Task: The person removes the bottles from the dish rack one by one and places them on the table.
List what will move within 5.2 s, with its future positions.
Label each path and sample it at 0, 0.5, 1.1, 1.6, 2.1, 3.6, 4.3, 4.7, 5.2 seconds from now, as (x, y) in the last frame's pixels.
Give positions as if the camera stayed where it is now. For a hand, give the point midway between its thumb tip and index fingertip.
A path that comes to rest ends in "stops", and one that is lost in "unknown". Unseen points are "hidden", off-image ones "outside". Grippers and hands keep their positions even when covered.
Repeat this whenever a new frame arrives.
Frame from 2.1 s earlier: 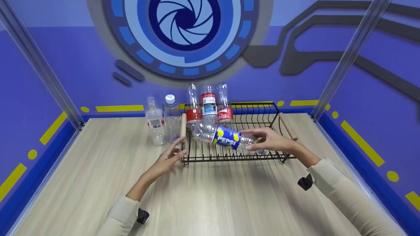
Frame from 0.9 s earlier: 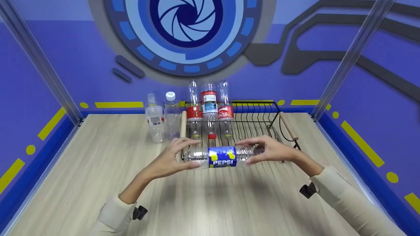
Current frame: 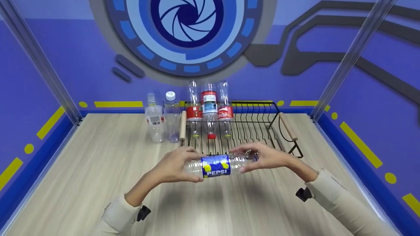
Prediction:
clear Pepsi bottle with blue label: (217, 165) (211, 167) (191, 163) (182, 155) (176, 146) (127, 124) (138, 121) stops
left hand: (207, 171) (200, 171) (182, 169) (173, 163) (168, 155) (134, 131) (143, 134) (137, 131) (147, 134)
right hand: (237, 164) (253, 149) (283, 132) (291, 129) stops

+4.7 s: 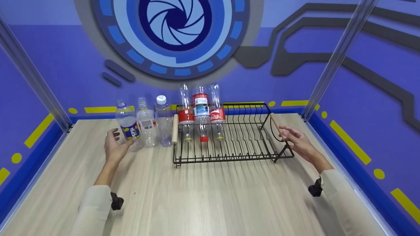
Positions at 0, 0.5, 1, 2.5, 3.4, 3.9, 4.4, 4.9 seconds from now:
left hand: (128, 136) (138, 139) (174, 146) (180, 149) stops
right hand: (283, 131) (283, 131) (283, 131) (276, 120) (238, 116) (228, 120) (224, 121) (222, 122)

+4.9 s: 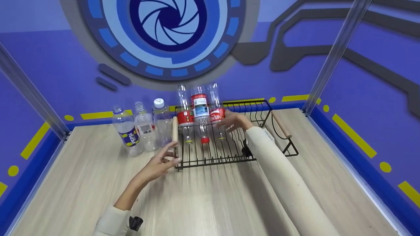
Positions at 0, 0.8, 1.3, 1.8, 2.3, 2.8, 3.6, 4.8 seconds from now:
clear Coca-Cola bottle with red label: (217, 113) (233, 106) (237, 113) (233, 128) (230, 138) (227, 150) (223, 155) (218, 160)
left hand: (181, 153) (181, 152) (181, 152) (180, 153) (181, 152) (180, 151) (196, 154) (201, 168)
right hand: (223, 122) (238, 115) (245, 121) (247, 132) (245, 139) (243, 149) (239, 153) (241, 149)

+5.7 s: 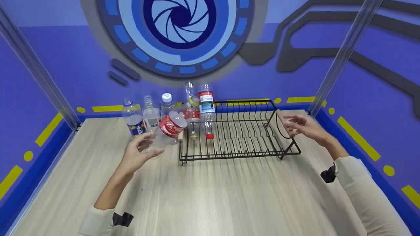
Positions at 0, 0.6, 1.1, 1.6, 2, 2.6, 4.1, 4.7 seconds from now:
clear Coca-Cola bottle with red label: (171, 128) (128, 119) (108, 119) (106, 127) (112, 130) (118, 128) stops
left hand: (161, 144) (136, 136) (121, 133) (118, 137) (123, 142) (127, 141) (164, 142) (184, 144)

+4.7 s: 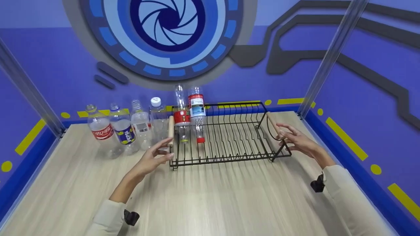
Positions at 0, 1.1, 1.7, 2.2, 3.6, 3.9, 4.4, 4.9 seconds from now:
water bottle with red cap and picture label: (198, 114) (198, 114) (198, 114) (198, 114) (205, 106) (211, 102) (217, 109) (210, 125)
right hand: (280, 130) (260, 116) (224, 118) (208, 118) (209, 113) (216, 108) (223, 114) (221, 127)

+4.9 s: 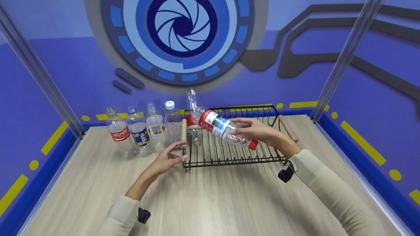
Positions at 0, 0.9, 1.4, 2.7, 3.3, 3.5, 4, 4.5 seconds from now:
water bottle with red cap and picture label: (222, 128) (225, 156) (224, 158) (210, 167) (191, 164) (184, 157) (154, 135) (125, 130)
left hand: (189, 152) (188, 152) (194, 147) (197, 172) (180, 168) (175, 165) (151, 152) (135, 146)
right hand: (233, 129) (237, 154) (237, 157) (256, 148) (286, 126) (288, 127) (290, 132) (291, 133)

